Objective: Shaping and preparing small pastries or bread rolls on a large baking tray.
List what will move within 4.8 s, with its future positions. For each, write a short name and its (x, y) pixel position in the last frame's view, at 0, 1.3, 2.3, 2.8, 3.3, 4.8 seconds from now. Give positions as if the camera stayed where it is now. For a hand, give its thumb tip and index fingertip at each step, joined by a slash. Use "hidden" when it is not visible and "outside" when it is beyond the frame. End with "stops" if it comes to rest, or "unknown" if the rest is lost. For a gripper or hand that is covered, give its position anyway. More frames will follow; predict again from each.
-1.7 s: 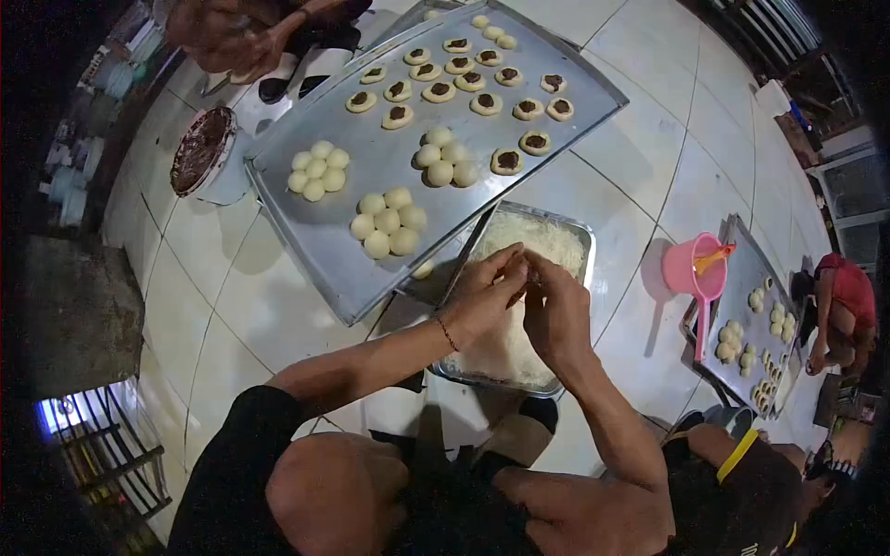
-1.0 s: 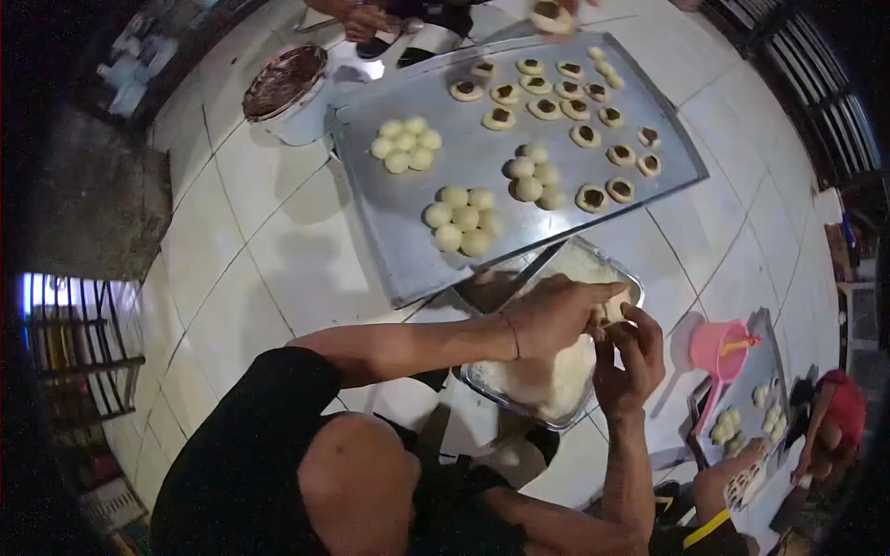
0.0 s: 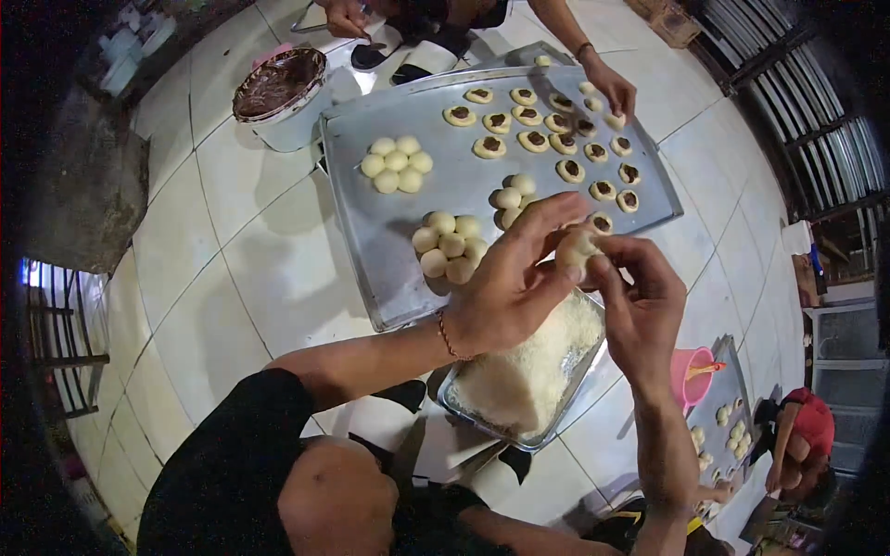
filled dough ball: (577, 252) (565, 189) (546, 215) (536, 229) stops
chocolate-filled dough piece: (574, 232) (574, 232) (593, 215) (536, 320) (562, 330) (590, 325)
left hand: (582, 273)/(577, 220) (508, 185)/(504, 171) (585, 215)/(592, 214) (523, 289)/(538, 308) (552, 330)/(566, 310) (568, 314)/(579, 281)
right hand: (594, 268)/(593, 246) (560, 194)/(567, 194) (575, 340)/(576, 329) (576, 347)/(574, 342) (579, 345)/(587, 328) (599, 345)/(604, 334)

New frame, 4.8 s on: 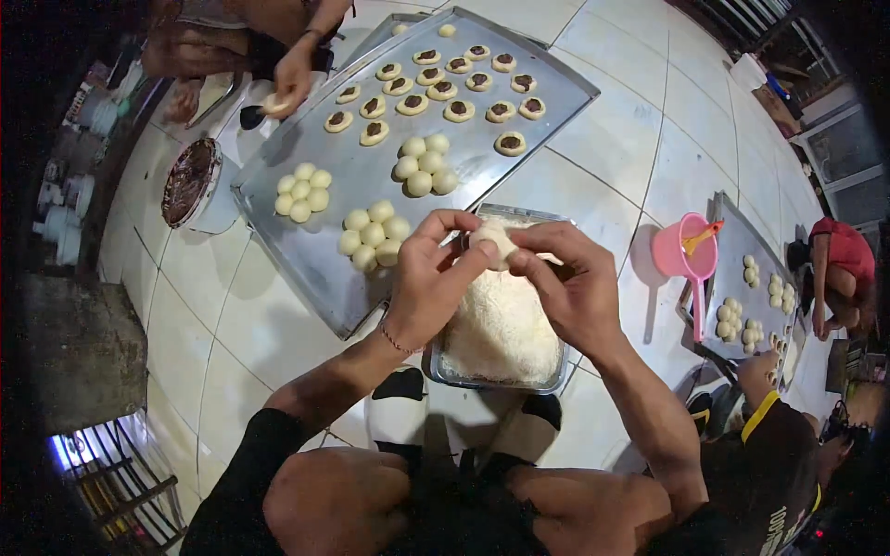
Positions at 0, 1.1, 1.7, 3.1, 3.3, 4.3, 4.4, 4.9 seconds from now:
chocolate-filled dough piece: (492, 246) (478, 161) (451, 162) stops
chocolate-filled dough piece: (501, 111) (501, 111) (501, 111) (501, 111) (501, 111) (501, 111) (501, 111) (515, 81)
left hand: (472, 246)/(473, 209) (416, 177)/(414, 167) (487, 348)/(506, 334) (170, 170)/(183, 149) (192, 143)/(206, 115) (473, 121)/(464, 122) (473, 135)/(461, 137) (504, 89)/(504, 82)
right hand: (516, 262)/(517, 248) (483, 168)/(482, 166) (554, 286)/(562, 273) (598, 212)/(599, 191) (595, 196)/(591, 183) (597, 230)/(591, 214) (596, 231)/(591, 217) (602, 231)/(599, 222)

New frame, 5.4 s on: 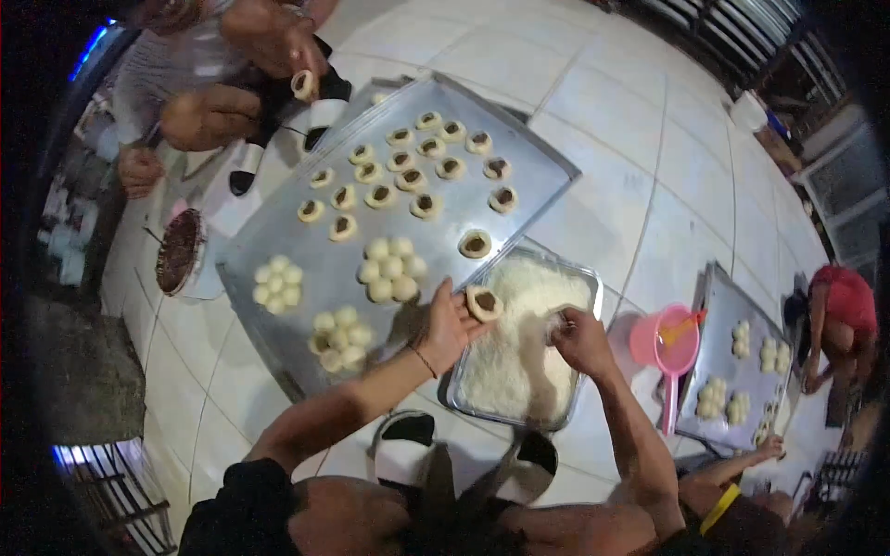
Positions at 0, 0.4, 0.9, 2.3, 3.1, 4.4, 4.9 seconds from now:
chocolate-filled dough piece: (484, 302) (498, 308) (512, 313) (514, 299) (514, 309) hidden (471, 208)
chocolate-filled dough piece: (476, 243) (476, 243) (476, 243) (476, 243) (476, 243) (471, 221) (513, 311)
left hand: (450, 284)/(482, 298) (503, 318)/(511, 306) (502, 321)/(515, 298) (506, 316)/(500, 268) (510, 306)/(524, 297) (448, 212)/(464, 206) (503, 302)/(517, 295)
right hand: (557, 336)/(554, 324) (517, 321)/(513, 297) (529, 334)/(529, 318) (533, 311)/(534, 300) (535, 321)/(533, 301) (562, 343)/(561, 322) (537, 321)/(533, 298)

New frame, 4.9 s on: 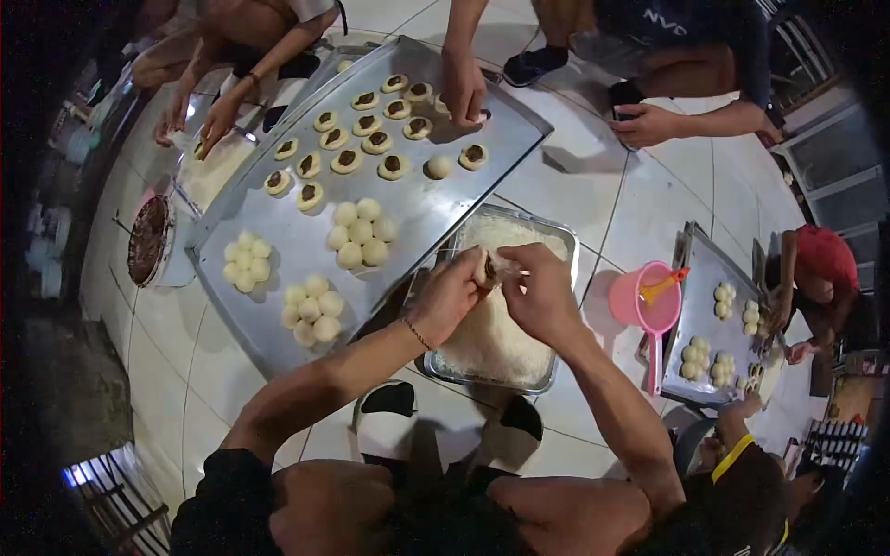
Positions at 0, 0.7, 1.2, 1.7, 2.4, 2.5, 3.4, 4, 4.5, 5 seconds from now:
chocolate-filled dough piece: (487, 268) hidden hidden (497, 260) (478, 271) (460, 238) (431, 184) stops
chocolate-filled dough piece: (394, 165) (394, 165) (394, 165) (394, 165) (394, 165) (394, 165) (394, 165) (467, 252) (474, 268) (492, 268)
left hand: (475, 259)/(490, 252) (472, 283)/(489, 239) (497, 282)/(504, 219) (495, 271)/(493, 209) (470, 267)/(489, 252) (455, 240)/(465, 225) (377, 183)/(377, 166) (437, 242)/(462, 241) (479, 270)/(485, 246) (492, 284)/(515, 216)
right hand: (512, 278)/(507, 254) (499, 283)/(495, 261) (516, 269)/(513, 248) (522, 273)/(516, 261) (494, 283)/(486, 268) (493, 265)/(488, 250) (538, 313)/(538, 295) (545, 292)/(538, 283) (526, 286)/(523, 264) (511, 282)/(509, 264)

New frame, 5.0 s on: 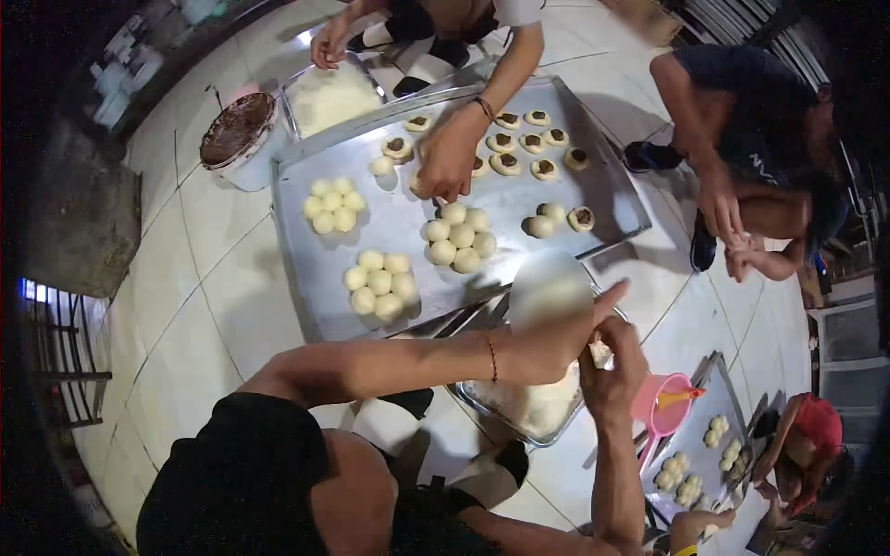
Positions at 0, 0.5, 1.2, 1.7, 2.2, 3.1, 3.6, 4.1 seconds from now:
chocolate-filled dough piece: (575, 325) (602, 335) (603, 322) (566, 315) (536, 204) stops
left hand: (576, 339)/(624, 294) (596, 333)/(620, 278) (595, 328)/(612, 305) (568, 298)/(576, 303) (505, 214)/(515, 186) (497, 217)/(518, 191) (487, 215)/(509, 192) (528, 198)/(543, 181)
right hand: (585, 344)/(595, 328) (608, 342)/(613, 337) (624, 330)/(625, 320) (581, 324)/(583, 311) (556, 339)/(545, 311) (495, 475)/(479, 461) (518, 452)/(506, 441) (532, 231)/(552, 213)

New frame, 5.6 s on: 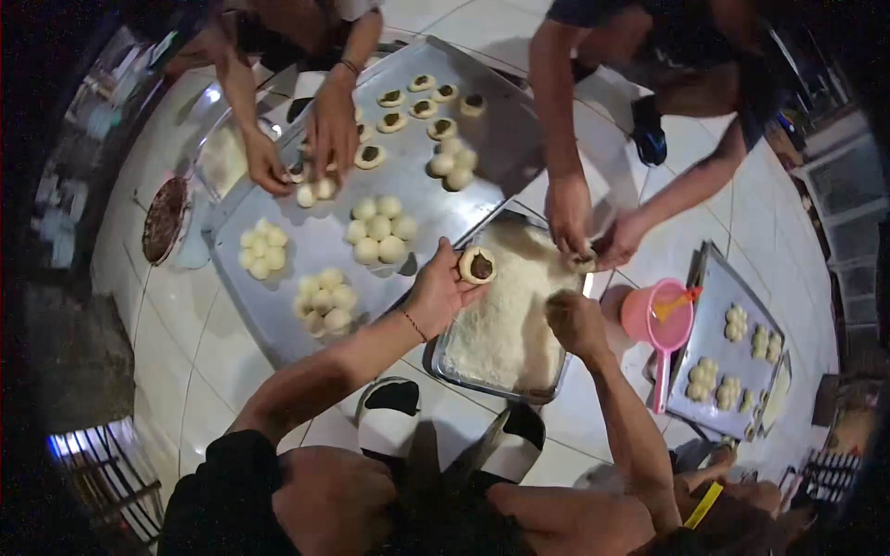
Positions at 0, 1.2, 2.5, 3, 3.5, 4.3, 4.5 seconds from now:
chocolate-filled dough piece: (478, 265) (521, 259) (513, 262) (434, 186) stops
chocolate-filled dough piece: (370, 154) (370, 154) (370, 154) (370, 154) (402, 175) (468, 220) (490, 256)
left hand: (458, 247)/(478, 255) (494, 271)/(503, 214) (508, 274)/(533, 259) (444, 199)/(427, 168) (398, 165)/(375, 147) (431, 192)/(452, 190) (461, 231)/(494, 242)
right hand: (558, 311)/(556, 302) (536, 288)/(536, 275) (530, 289)/(530, 271) (518, 282)/(518, 266) (552, 320)/(550, 307) (558, 318)/(555, 310) (546, 293)/(546, 281)

